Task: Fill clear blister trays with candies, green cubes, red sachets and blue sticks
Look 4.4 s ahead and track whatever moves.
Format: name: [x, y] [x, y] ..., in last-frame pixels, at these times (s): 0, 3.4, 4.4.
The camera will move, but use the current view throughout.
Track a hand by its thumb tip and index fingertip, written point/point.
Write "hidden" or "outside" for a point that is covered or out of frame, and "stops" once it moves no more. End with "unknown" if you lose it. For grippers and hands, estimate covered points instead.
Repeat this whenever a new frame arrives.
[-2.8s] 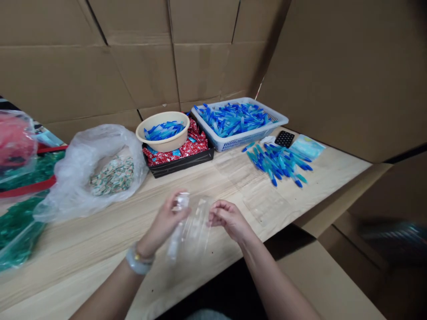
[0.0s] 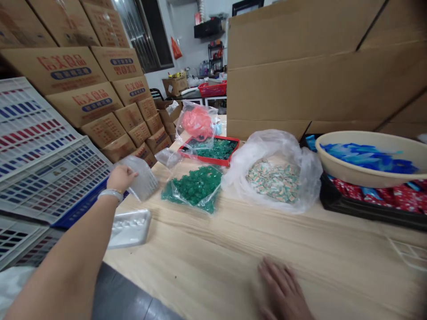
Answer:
stack of clear blister trays: [139, 178] outside hidden
left hand: [138, 172]/[131, 175] [367, 289]/[340, 271] unknown
right hand: [257, 296]/[250, 264] outside outside

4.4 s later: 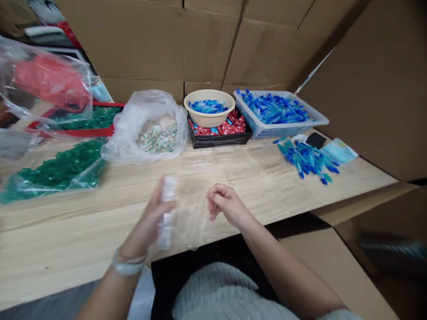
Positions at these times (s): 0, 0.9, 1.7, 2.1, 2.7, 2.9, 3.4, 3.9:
stack of clear blister trays: hidden [198, 240] [214, 241] [214, 239] hidden hidden hidden hidden
clear blister tray: hidden hidden [147, 202] [147, 202] [164, 191] [168, 188] [148, 197] [165, 164]
right hand: [208, 195]/[211, 199] [205, 219]/[209, 224] [240, 229]/[240, 233] [242, 234]/[239, 235] [230, 237]/[225, 210] [271, 194]/[273, 177] [256, 160]/[256, 153] [251, 144]/[251, 147]

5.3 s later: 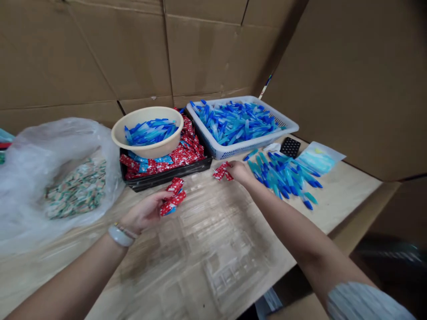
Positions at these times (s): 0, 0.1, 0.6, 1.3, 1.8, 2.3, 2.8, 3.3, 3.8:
red sachet: hidden hidden hidden hidden [41, 268] [65, 252] stops
red sachet: hidden hidden [162, 197] [125, 212] stops
red sachet: [221, 171] [220, 171] [205, 176] [219, 171] stops
red sachet: hidden hidden hidden outside [78, 255] [143, 249] stops
red sachet: hidden hidden hidden hidden hidden hidden [174, 303] [152, 315] [144, 316]
light blue sachet: [171, 211] [159, 215] [144, 196] outside [5, 308] outside outside outside [229, 254]
red sachet: hidden hidden hidden hidden hidden hidden outside outside [233, 244]
left hand: [177, 194]/[182, 192] [173, 192]/[176, 189] [168, 197]/[156, 195] outside/[117, 316] outside outside outside outside [233, 272]/[234, 265]
right hand: [225, 168]/[224, 168] [226, 166]/[224, 165] [213, 168]/[214, 176] [106, 319]/[125, 308] [72, 254]/[80, 254] [131, 249]/[137, 232] outside outside/[191, 297] [235, 226]/[230, 223]

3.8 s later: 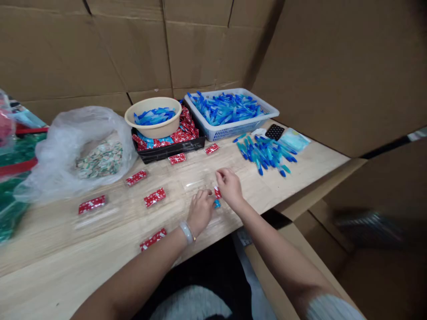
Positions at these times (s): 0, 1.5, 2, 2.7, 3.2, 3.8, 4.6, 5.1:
light blue sachet: [216, 204] [213, 213] stops
red sachet: [218, 191] [193, 181] stops
red sachet: hidden hidden [213, 161] [229, 165] [225, 167] stops
red sachet: hidden hidden [225, 166] [243, 189] stops
left hand: [216, 206]/[217, 204] [173, 147]/[172, 147] [218, 161]/[217, 162] [231, 170]/[233, 168] unknown
right hand: [217, 175]/[215, 176] [184, 136]/[182, 135] [230, 163]/[230, 162] [250, 182]/[251, 181] [249, 186]/[245, 183] [267, 162]/[266, 161] [269, 151]/[271, 148] [263, 151]/[262, 148]

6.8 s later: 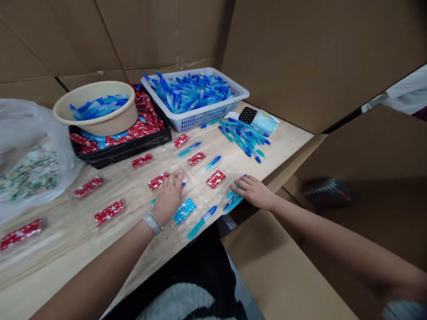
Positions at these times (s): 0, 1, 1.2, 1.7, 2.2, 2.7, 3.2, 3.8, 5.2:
blue pen-shaped stick: [233, 203] [230, 190] [230, 190] [230, 190] [230, 190] [230, 190] [230, 190] [230, 190] hidden
blue pen-shaped stick: [180, 185] [172, 194] stops
blue pen-shaped stick: hidden [177, 161] [151, 172] stops
blue pen-shaped stick: hidden hidden [127, 176] [113, 190] [109, 195] stops
blue pen-shaped stick: hidden hidden hidden hidden [237, 132] [5, 247] [43, 250] [34, 252] [34, 252]
blue pen-shaped stick: hidden hidden hidden hidden [237, 135] [109, 205] [115, 232] [118, 227] [118, 227]
blue pen-shaped stick: hidden hidden hidden hidden [240, 139] [119, 204] [125, 235] [136, 275] [136, 275]
left hand: [181, 185]/[181, 172] [153, 165]/[153, 150] [118, 183]/[121, 172] [99, 203]/[103, 191] [129, 197]/[135, 184] outside/[3, 251] [16, 277]/[26, 251] outside/[121, 270] [45, 255]/[23, 237]
right hand: [238, 191]/[228, 187] [182, 155]/[177, 154] [225, 147]/[236, 134] [242, 149]/[246, 145] [227, 151]/[229, 155] [90, 227]/[91, 222] [127, 227]/[114, 221] [141, 283]/[135, 250] [160, 152]/[169, 144]

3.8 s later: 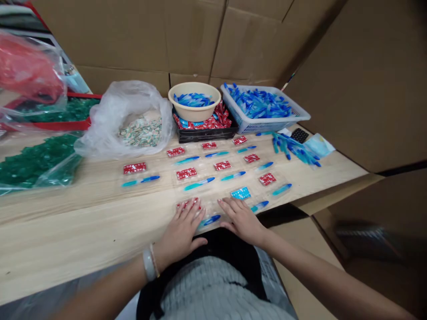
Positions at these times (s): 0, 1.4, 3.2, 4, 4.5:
left hand: [210, 239]/[211, 208] [157, 183]/[148, 167] [125, 131]/[126, 132] [129, 127]/[129, 125] [126, 122]/[124, 121]
right hand: [221, 222]/[217, 201] [231, 141]/[235, 137] [130, 127]/[131, 127] stops

